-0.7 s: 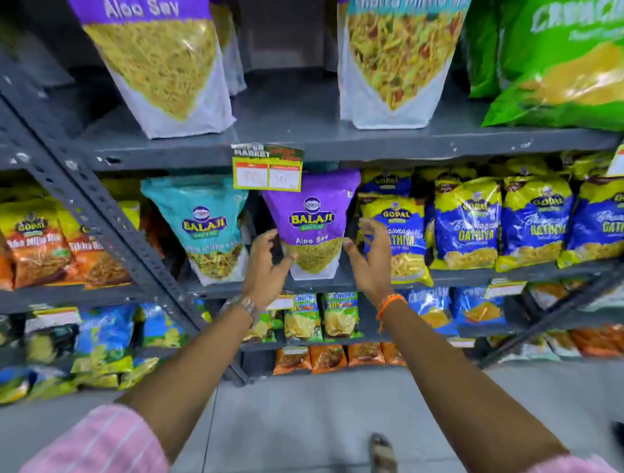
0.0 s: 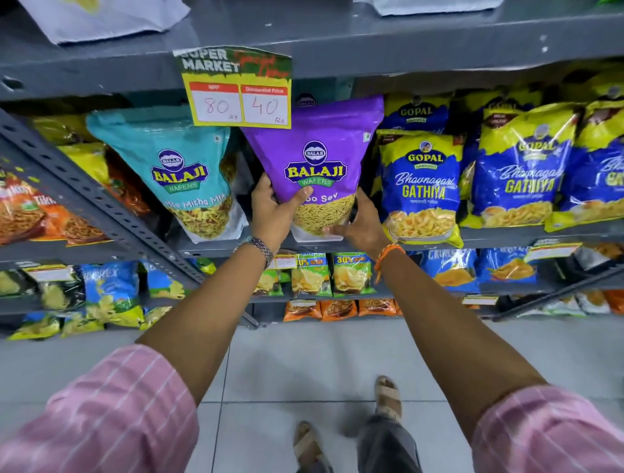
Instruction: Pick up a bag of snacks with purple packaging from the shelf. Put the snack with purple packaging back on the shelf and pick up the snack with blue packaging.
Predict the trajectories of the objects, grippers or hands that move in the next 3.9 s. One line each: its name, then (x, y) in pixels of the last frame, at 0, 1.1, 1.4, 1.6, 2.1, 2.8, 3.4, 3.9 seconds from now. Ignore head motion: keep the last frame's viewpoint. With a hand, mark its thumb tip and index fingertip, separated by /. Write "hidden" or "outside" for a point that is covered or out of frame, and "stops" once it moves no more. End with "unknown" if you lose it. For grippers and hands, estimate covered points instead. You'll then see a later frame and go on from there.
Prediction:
purple Balaji Aloo Sev bag: (314, 169) outside outside outside outside outside stops
teal Balaji Khatta Mitha Mix bag: (429, 6) (429, 6) (429, 6) (429, 6) (429, 6) outside outside outside
right hand: (321, 230)/(341, 191) (274, 8)/outside outside outside outside outside outside (608, 127)/outside

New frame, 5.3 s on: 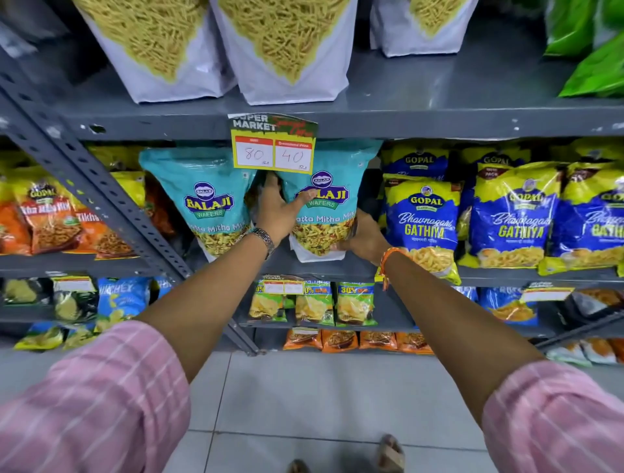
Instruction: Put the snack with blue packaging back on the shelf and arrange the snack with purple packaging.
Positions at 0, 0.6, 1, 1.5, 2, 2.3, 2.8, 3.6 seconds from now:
purple Balaji Aloo Sev bag: (285, 29) (285, 29) (285, 29) (285, 29) outside outside outside outside
left hand: (318, 189)/(288, 174) (309, 228)/(294, 212) (294, 245)/(282, 224) (230, 84)/(198, 44) (276, 74)/(231, 26) (307, 62)/(252, 18) (424, 58)/(362, 10) (427, 59)/outside
right hand: (332, 250)/(342, 216) (336, 253)/(347, 222) (365, 241)/(380, 212) (361, 58)/outside (301, 4)/outside outside outside (470, 50)/outside

